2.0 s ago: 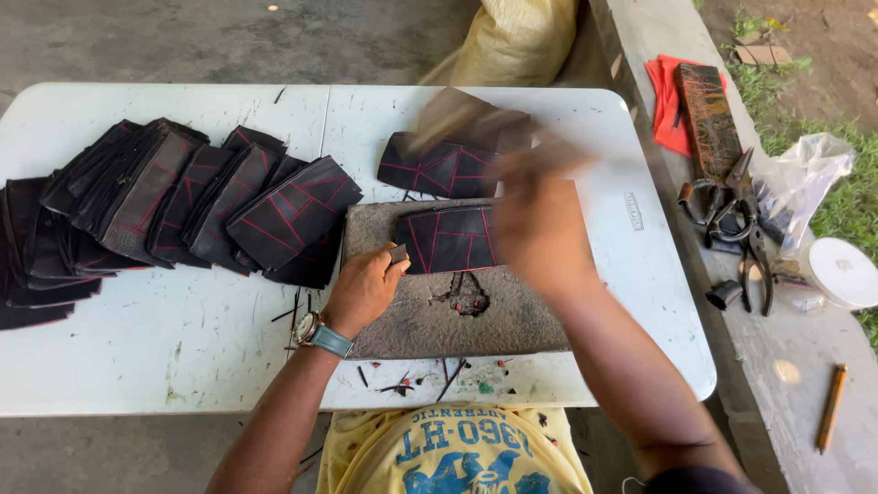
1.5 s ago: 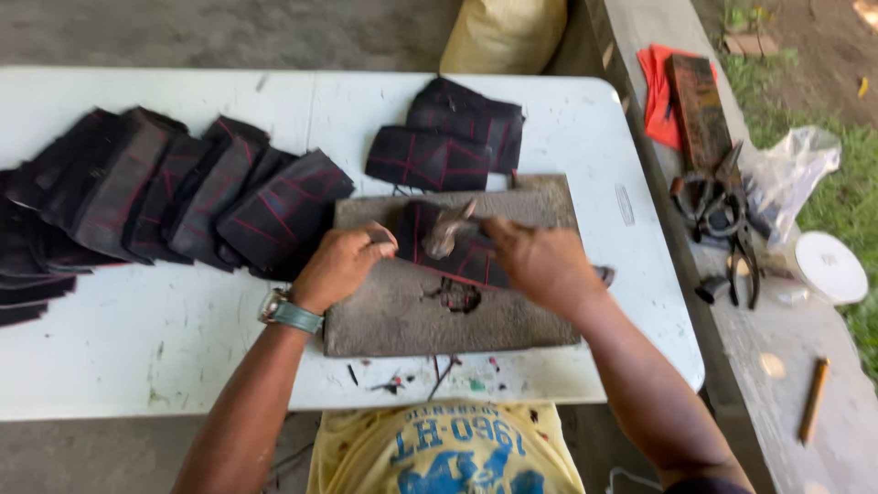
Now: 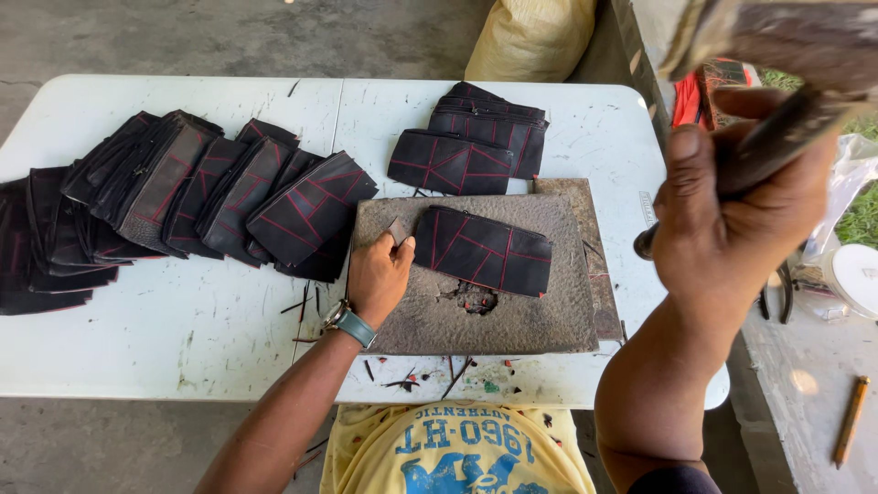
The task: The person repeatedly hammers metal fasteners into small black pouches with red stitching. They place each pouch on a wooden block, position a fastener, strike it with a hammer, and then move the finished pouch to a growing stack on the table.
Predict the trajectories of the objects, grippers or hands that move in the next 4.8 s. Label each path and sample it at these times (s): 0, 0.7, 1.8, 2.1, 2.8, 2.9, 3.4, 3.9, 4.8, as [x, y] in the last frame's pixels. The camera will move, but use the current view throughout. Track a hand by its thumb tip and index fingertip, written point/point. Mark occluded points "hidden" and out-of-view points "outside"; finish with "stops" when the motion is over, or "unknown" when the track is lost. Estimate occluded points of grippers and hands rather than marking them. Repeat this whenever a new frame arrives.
claw hammer: [782, 130] [534, 127] [556, 263] [556, 263] [556, 263] [556, 263] [556, 263] [556, 263] [545, 262]
small flat metal chisel: [399, 231] [412, 238] [366, 247] [358, 255] [329, 250] [277, 245] [358, 231] [370, 251] [403, 234]
black pouch with red stitching: [483, 251] [483, 251] [465, 254] [455, 217] [417, 243] [360, 211] [429, 226] [420, 219] [427, 202]
left hand: [412, 238]/[400, 250] [422, 243]/[406, 258] [371, 246]/[381, 245] [372, 255]/[373, 255] [376, 239]/[373, 259] [318, 217]/[316, 236] [401, 224]/[387, 217] [413, 256]/[390, 243] [412, 242]/[408, 239]
right hand: [686, 128]/[727, 119] [516, 147]/[540, 142] [456, 256]/[469, 205] [471, 197]/[470, 194] [464, 180]/[442, 206] [454, 206]/[434, 213] [480, 397]/[477, 362] [471, 413]/[470, 347] [557, 279]/[563, 252]

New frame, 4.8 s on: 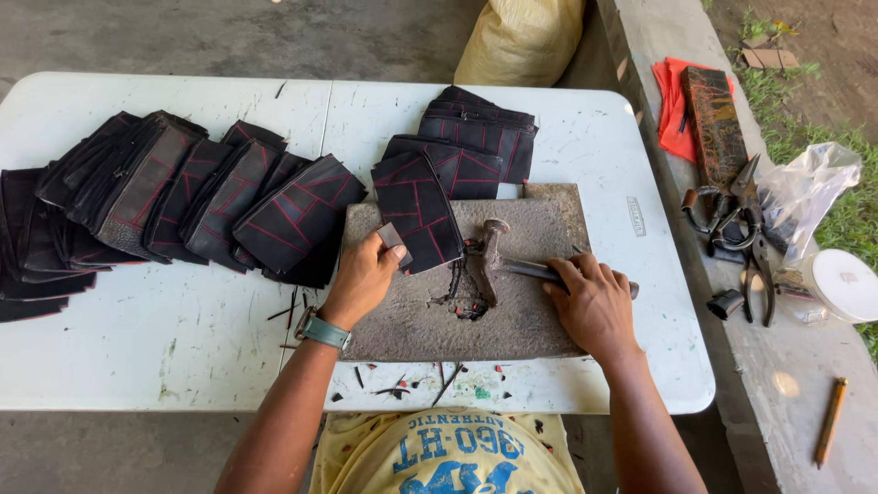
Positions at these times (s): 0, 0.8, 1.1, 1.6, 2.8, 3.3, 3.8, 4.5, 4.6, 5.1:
claw hammer: [535, 270] [642, 243] [682, 244] [619, 204] [470, 263] [470, 263] [472, 253] [492, 187] [572, 112] [539, 278]
small flat metal chisel: [392, 242] [397, 249] [406, 254] [406, 250] [380, 240] [383, 239] [388, 242] [395, 259] [397, 258] [389, 261]
left hand: [402, 249]/[398, 246] [406, 258]/[402, 254] [414, 260]/[407, 253] [410, 265]/[402, 260] [394, 251]/[388, 249] [398, 249]/[390, 250] [400, 251]/[387, 250] [403, 267]/[386, 265] stops
right hand: [547, 287]/[553, 259] [610, 273]/[612, 276] [629, 258]/[631, 252] [576, 222]/[604, 232] [489, 264]/[479, 244] [483, 270]/[480, 254] [481, 263]/[489, 246] [493, 201]/[507, 175] [525, 147]/[552, 129] [540, 287]/[538, 264]

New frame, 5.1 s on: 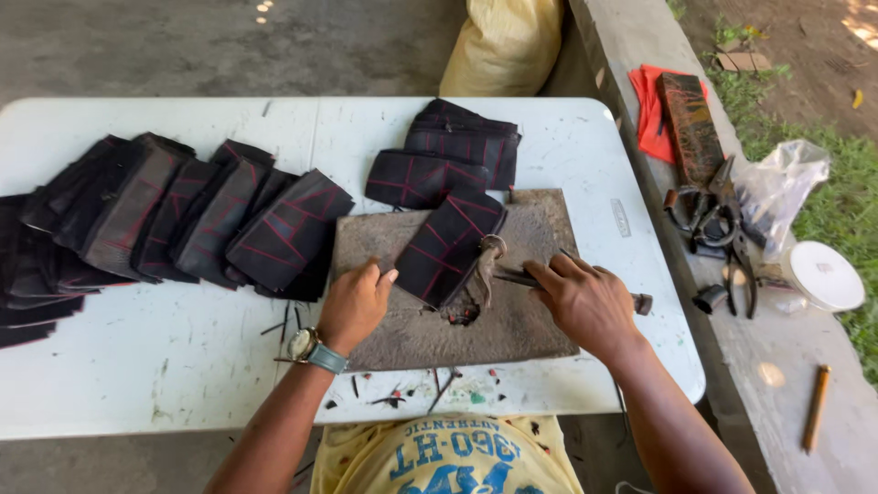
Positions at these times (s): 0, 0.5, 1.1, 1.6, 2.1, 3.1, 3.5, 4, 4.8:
claw hammer: [528, 279] [548, 301] [548, 301] [535, 302] [550, 281] [550, 281] [550, 281] [547, 284] [552, 292]
small flat metal chisel: [383, 268] [394, 268] [364, 277] [316, 283] [294, 303] [243, 349] [293, 314] [323, 271] [366, 249]
black pouch with red stitching: [450, 247] [456, 228] [478, 259] [357, 227] [267, 240] stops
black pouch with red stitching: [427, 180] [427, 180] [427, 180] [427, 180] [420, 179] [389, 148] [405, 262] [417, 239] [417, 239]
left hand: [393, 270]/[380, 270] [401, 276]/[388, 276] [380, 282]/[387, 272] [334, 253]/[330, 269] [385, 416]/[421, 386] [261, 318]/[284, 307] [311, 317]/[315, 296] [352, 274]/[341, 268] [370, 255]/[368, 261]
right hand: [530, 286]/[527, 265] [454, 199]/[479, 174] [494, 218]/[506, 189] [536, 311]/[531, 287] [470, 197]/[493, 148] [453, 178]/[450, 168] [457, 275]/[451, 211] [511, 300]/[517, 246] [556, 313]/[564, 296]

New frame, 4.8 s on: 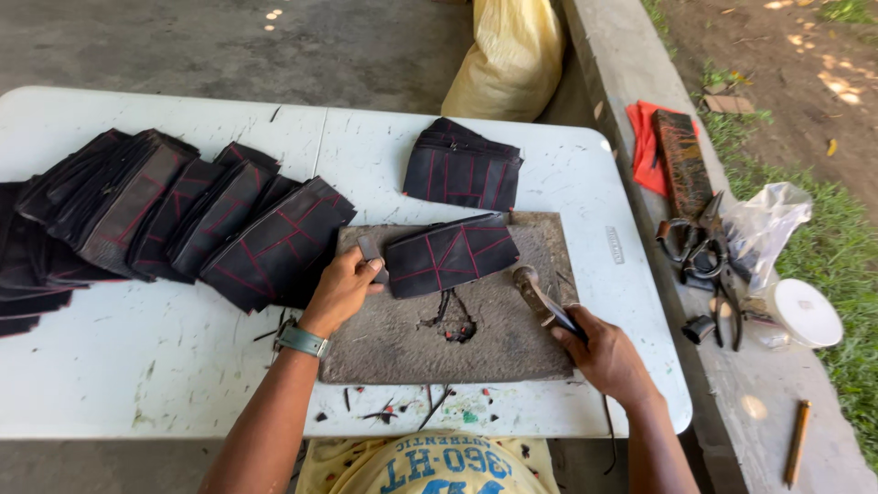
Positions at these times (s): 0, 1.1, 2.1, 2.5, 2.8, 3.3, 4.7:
claw hammer: [556, 310] [572, 321] [466, 265] [777, 222] [488, 263] [484, 242] [467, 278]
small flat metal chisel: [372, 255] [391, 259] [400, 270] [404, 269] [399, 283] [407, 270] [381, 255]
left hand: [376, 261]/[373, 267] [403, 266]/[397, 266] [410, 276]/[391, 285] [411, 277]/[399, 265] [407, 283]/[392, 273] [411, 278]/[398, 272] [396, 266]/[385, 269]
right hand: [557, 330]/[566, 314] [567, 344]/[579, 331] [472, 273]/[469, 253] [725, 181]/[708, 182] [497, 270]/[497, 250] [496, 255]/[488, 245] [491, 283]/[479, 259]

